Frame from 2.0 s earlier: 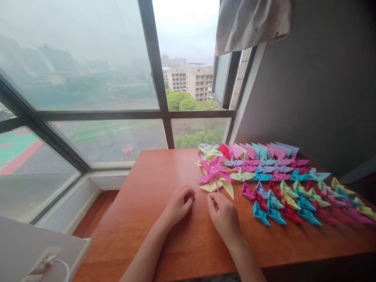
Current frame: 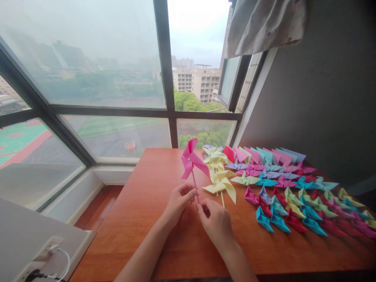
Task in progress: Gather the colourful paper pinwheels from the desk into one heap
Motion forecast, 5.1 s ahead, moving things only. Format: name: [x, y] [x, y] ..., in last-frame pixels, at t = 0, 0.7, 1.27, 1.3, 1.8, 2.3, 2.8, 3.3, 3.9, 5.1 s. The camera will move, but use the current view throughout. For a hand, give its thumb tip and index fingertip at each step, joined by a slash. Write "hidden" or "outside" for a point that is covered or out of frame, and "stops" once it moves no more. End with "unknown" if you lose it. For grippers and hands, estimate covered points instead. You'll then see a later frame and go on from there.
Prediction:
magenta paper pinwheel: [192, 159] [184, 162] [175, 158] [172, 157] [157, 150] [154, 151] [151, 153] stops
pale green paper pinwheel: [215, 154] [215, 154] [215, 154] [215, 154] [215, 154] [215, 154] [215, 154] [214, 155] [186, 140] [166, 150]
left hand: [198, 190]/[196, 192] [197, 189]/[194, 193] [185, 182]/[182, 185] [182, 180]/[179, 183] [155, 164]/[153, 168] [155, 166]/[154, 167] [156, 167]/[154, 169] [190, 185]/[190, 186] [182, 178]/[183, 182] [186, 186]/[188, 189]
right hand: [201, 205]/[201, 211] [203, 205]/[200, 208] [209, 205]/[206, 207] [211, 205]/[209, 207] [226, 212]/[230, 220] [226, 212]/[228, 218] [225, 201]/[228, 208] [213, 177]/[215, 180] [193, 171]/[194, 175] [228, 211]/[230, 218]

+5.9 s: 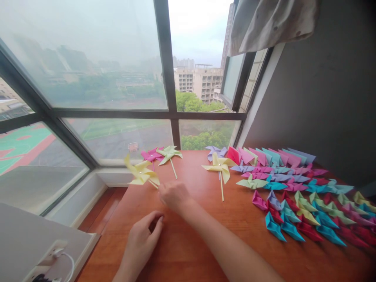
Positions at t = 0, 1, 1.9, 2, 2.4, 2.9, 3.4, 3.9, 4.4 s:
yellow paper pinwheel: [141, 172] [137, 183] stops
yellow paper pinwheel: [220, 165] [220, 166] [193, 163] [181, 167] [131, 212] [129, 223] stops
lavender paper pinwheel: [217, 153] [217, 153] [217, 153] [217, 153] [217, 153] [216, 155] [193, 155] [185, 156] [187, 155]
left hand: [164, 219]/[166, 221] [193, 203]/[196, 205] [193, 207]/[196, 210] [191, 212]/[195, 216] [173, 238]/[177, 235] [177, 225]/[182, 221] [177, 225]/[182, 224] [178, 225]/[181, 223] [197, 238]/[204, 231]
right hand: [165, 195]/[165, 192] [224, 192]/[227, 194] [208, 198]/[208, 199] [202, 201]/[201, 202] [178, 218]/[178, 217] [211, 170]/[216, 170] [198, 176]/[199, 176] [192, 181]/[192, 181] [233, 222]/[228, 226]

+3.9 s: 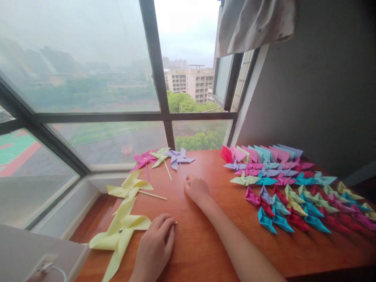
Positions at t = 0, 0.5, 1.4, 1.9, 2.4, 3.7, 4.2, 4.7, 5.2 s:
bunch of colourful paper boats: [284, 208] [284, 208] [284, 208] [284, 208] [279, 206] [280, 208] [274, 213] [230, 200] [163, 175]
left hand: [172, 227]/[176, 225] [192, 238]/[199, 231] [247, 242]/[245, 214] [253, 241]/[251, 214] [253, 241]/[252, 214] [278, 245]/[259, 193] [279, 241]/[264, 195] [233, 216]/[226, 190] [162, 172]/[152, 162]
right hand: [186, 182]/[187, 182] [227, 220]/[222, 224] [328, 220]/[323, 208] [301, 200]/[294, 191] [292, 198]/[286, 191] [292, 200]/[285, 192] [279, 200]/[273, 191] [235, 189]/[231, 181] [184, 162]/[184, 156]

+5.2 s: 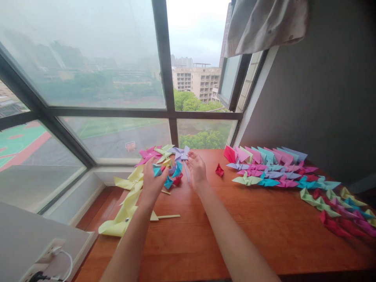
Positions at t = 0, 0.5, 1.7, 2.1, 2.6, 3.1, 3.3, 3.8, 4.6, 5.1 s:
red paper boat: [220, 171] [220, 171] [190, 165] stops
blue paper boat: [219, 213] [211, 213] [185, 165] [182, 170] stops
bunch of pink, green and blue paper cranes: [253, 175] [253, 175] [253, 175] [253, 175] [255, 172] [254, 171] [254, 171] [241, 174] [173, 159] [172, 160]
lavender paper crane: [238, 166] [238, 166] [238, 166] [238, 166] [238, 166] [237, 163] [238, 163] [230, 166] [238, 179] [241, 181]
left hand: [167, 168]/[158, 157] [173, 177]/[171, 169] [187, 168]/[189, 163] [220, 176]/[217, 163] [259, 180]/[247, 163] [252, 175]/[247, 164] [252, 176]/[249, 165] [233, 177]/[234, 165] [179, 158]/[178, 154] [250, 190]/[243, 167]
right hand: [188, 158]/[189, 153] [226, 174]/[224, 166] [199, 164]/[195, 157] [261, 172]/[257, 166] [266, 169]/[267, 164] [260, 170]/[257, 166] [260, 171]/[254, 168] [251, 171]/[245, 169] [207, 156]/[204, 151] [276, 166]/[280, 160]

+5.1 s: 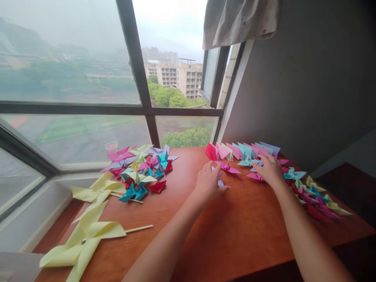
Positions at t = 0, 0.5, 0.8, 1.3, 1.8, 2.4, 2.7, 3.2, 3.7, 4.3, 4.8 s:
lavender paper crane: [220, 181] [221, 179] [222, 178] [222, 179] [220, 179] [153, 199] [120, 212] [116, 209] stops
bunch of light blue, lavender and pink paper cranes: [254, 167] [251, 168] [251, 168] [255, 168] [253, 169] [206, 182] [149, 197] [138, 197] stops
pink paper crane: [228, 168] [228, 168] [228, 168] [228, 168] [228, 168] [228, 168] [228, 168] [209, 169] [201, 171] [173, 179] [175, 176]
left hand: [229, 189]/[222, 166] [223, 178]/[226, 175] [223, 178]/[222, 180] [216, 178]/[219, 180] [217, 178]/[218, 181] [143, 203]/[151, 198] [107, 216]/[117, 204] [162, 219]/[171, 209] [160, 225]/[170, 217] [186, 236]/[198, 227] [197, 239]/[209, 232]
right hand: [253, 162]/[257, 156] [251, 162]/[250, 160] [253, 163]/[252, 164] [258, 163]/[255, 163] [256, 164]/[252, 163] [208, 176]/[203, 176] [153, 188]/[149, 180] [217, 173]/[213, 169] [211, 173]/[205, 172] [185, 184]/[181, 179] [209, 193]/[202, 187]

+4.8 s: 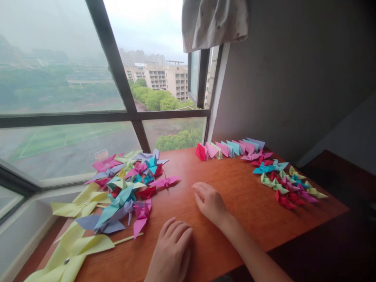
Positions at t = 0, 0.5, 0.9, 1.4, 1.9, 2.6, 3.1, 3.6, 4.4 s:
bunch of colourful paper boats: [291, 187] [291, 187] [291, 187] [291, 187] [295, 185] [298, 185] [293, 189] [294, 190] [292, 196]
left hand: [187, 241]/[199, 233] [209, 245]/[219, 238] [249, 239]/[257, 229] [253, 229]/[260, 221] [261, 224]/[262, 206] [297, 214]/[283, 182] [294, 216]/[281, 184] [296, 216]/[280, 181] [292, 220]/[278, 186]
right hand: [199, 194]/[191, 188] [304, 186]/[300, 182] [316, 181]/[312, 177] [319, 181]/[314, 176] [304, 176]/[299, 171] [297, 182]/[292, 177] [291, 184]/[286, 180] [291, 183]/[284, 177] [286, 187]/[282, 182]

